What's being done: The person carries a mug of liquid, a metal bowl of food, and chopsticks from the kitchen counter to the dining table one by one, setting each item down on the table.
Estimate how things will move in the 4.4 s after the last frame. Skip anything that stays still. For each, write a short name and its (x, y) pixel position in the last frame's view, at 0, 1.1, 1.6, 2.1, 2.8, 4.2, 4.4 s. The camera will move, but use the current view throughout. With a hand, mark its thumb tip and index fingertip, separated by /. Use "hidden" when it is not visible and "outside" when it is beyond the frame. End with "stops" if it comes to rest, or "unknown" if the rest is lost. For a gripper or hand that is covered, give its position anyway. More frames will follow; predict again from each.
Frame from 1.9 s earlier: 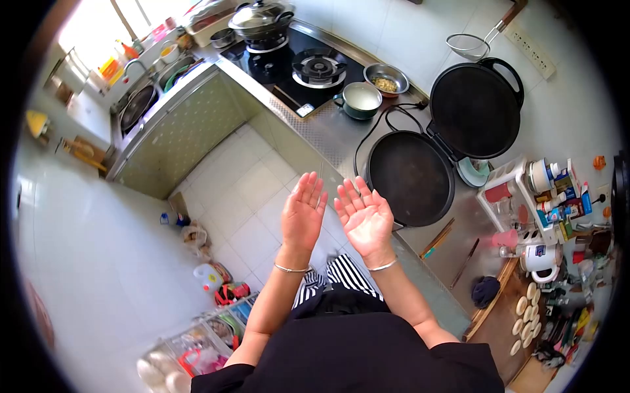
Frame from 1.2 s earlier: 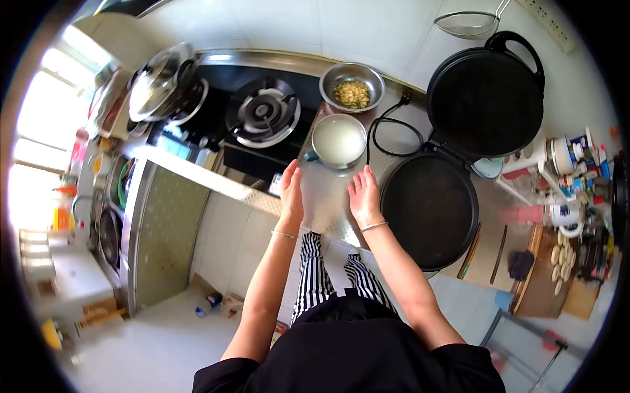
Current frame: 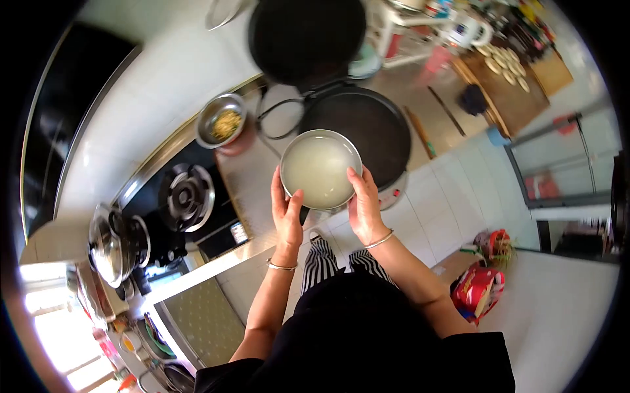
green mug with handle: (321, 170) (558, 201) (578, 203) (589, 216) (594, 233) (602, 247) (603, 244)
left hand: (300, 191)/(282, 168) (565, 193)/(562, 177) (584, 190)/(580, 185) (594, 205)/(592, 203) unknown
right hand: (351, 168)/(349, 159) (572, 218)/(568, 207) (587, 218)/(584, 211) (595, 228)/(593, 224) (598, 242)/(597, 240) (605, 254)/(604, 251) (606, 251)/(605, 249)

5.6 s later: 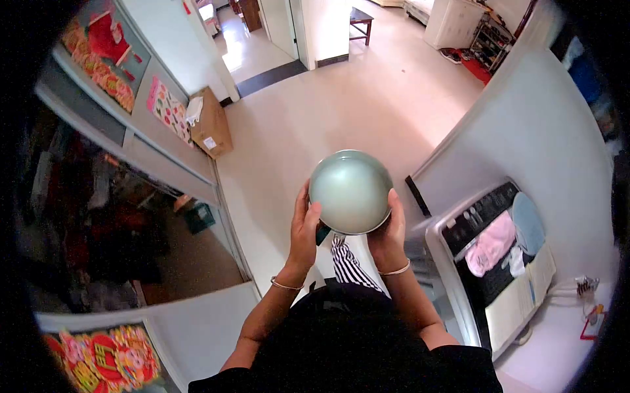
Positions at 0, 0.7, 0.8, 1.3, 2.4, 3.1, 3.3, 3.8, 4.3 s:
green mug with handle: (350, 192) (349, 38) (352, 23) (370, 3) outside outside outside outside outside
left hand: (315, 203)/(311, 183) (330, 35)/(329, 36) (334, 21)/(334, 22) (357, 0)/(356, 2) outside outside outside outside outside
right hand: (393, 192)/(375, 185) (375, 40)/(364, 40) (376, 24)/(367, 24) (387, 4)/(381, 5) outside outside outside outside outside

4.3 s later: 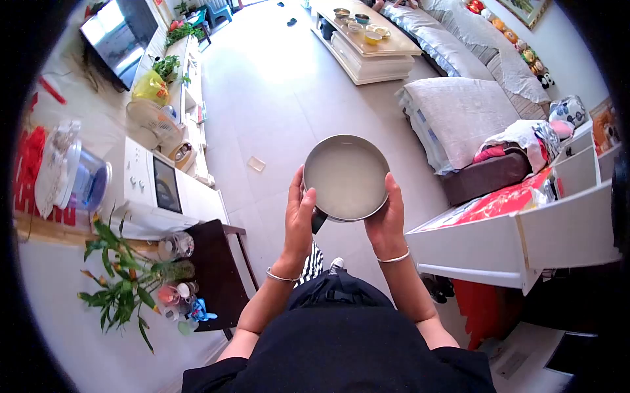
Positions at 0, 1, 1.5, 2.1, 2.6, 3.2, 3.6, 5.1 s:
green mug with handle: (346, 178) (368, 25) (385, 10) outside (390, 4) (383, 18) (381, 23) (381, 12)
left hand: (310, 190)/(305, 168) (355, 13)/(350, 16) (375, 1)/(371, 4) outside outside (381, 14)/(378, 16) (379, 20)/(376, 22) outside
right hand: (393, 175)/(373, 165) (390, 16)/(381, 17) (400, 3)/(394, 4) outside outside (389, 11)/(385, 12) (385, 16)/(382, 17) outside

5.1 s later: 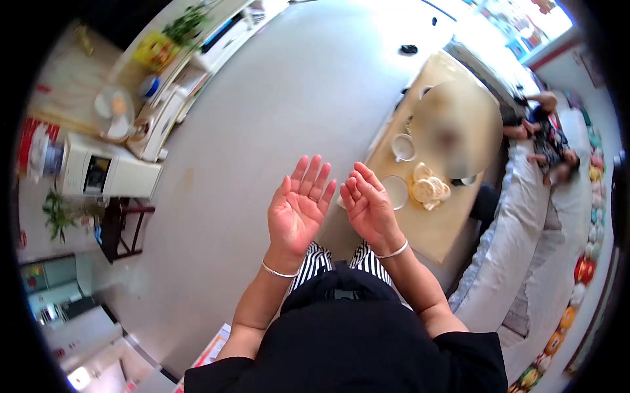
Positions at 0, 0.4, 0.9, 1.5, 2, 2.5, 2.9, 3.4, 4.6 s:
left hand: (285, 176)/(306, 158) (162, 215)/(169, 191) (116, 228)/(112, 219) (100, 309)/(95, 297) (94, 317)/(90, 308) (93, 328)/(90, 321) (91, 337)/(88, 329) (80, 328)/(79, 321) (73, 304)/(72, 297)
right hand: (362, 177)/(356, 164) (208, 171)/(197, 173) (116, 191)/(114, 192) (86, 270)/(90, 281) (83, 288)/(86, 295) (83, 306)/(85, 310) (83, 321)/(84, 322) (75, 313)/(76, 315) (71, 296)/(71, 295)

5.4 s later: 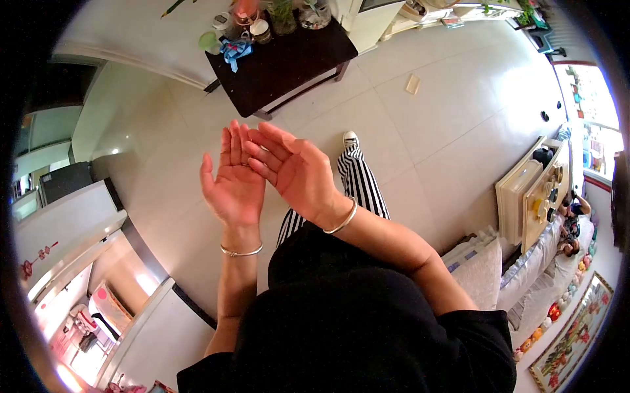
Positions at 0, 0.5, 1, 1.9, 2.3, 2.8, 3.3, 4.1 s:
left hand: (204, 154)/(226, 127) (238, 175)/(254, 144) (209, 227)/(218, 194) (131, 276)/(130, 256) (86, 241)/(83, 224) (60, 208)/(58, 195) (41, 183)/(40, 173) (34, 163)/(34, 157)
right hand: (289, 136)/(262, 125) (327, 138)/(295, 135) (268, 185)/(245, 184) (137, 258)/(134, 253) (82, 210)/(83, 213) (54, 174)/(56, 179) (39, 156)/(40, 159) (34, 138)/(34, 141)

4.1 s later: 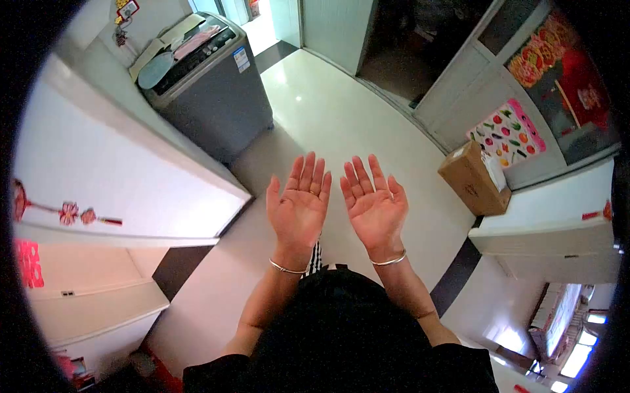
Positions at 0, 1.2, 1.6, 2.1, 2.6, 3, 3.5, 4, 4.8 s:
left hand: (276, 176)/(301, 158) outside outside outside outside outside outside outside outside
right hand: (391, 177)/(371, 156) outside outside outside outside unknown

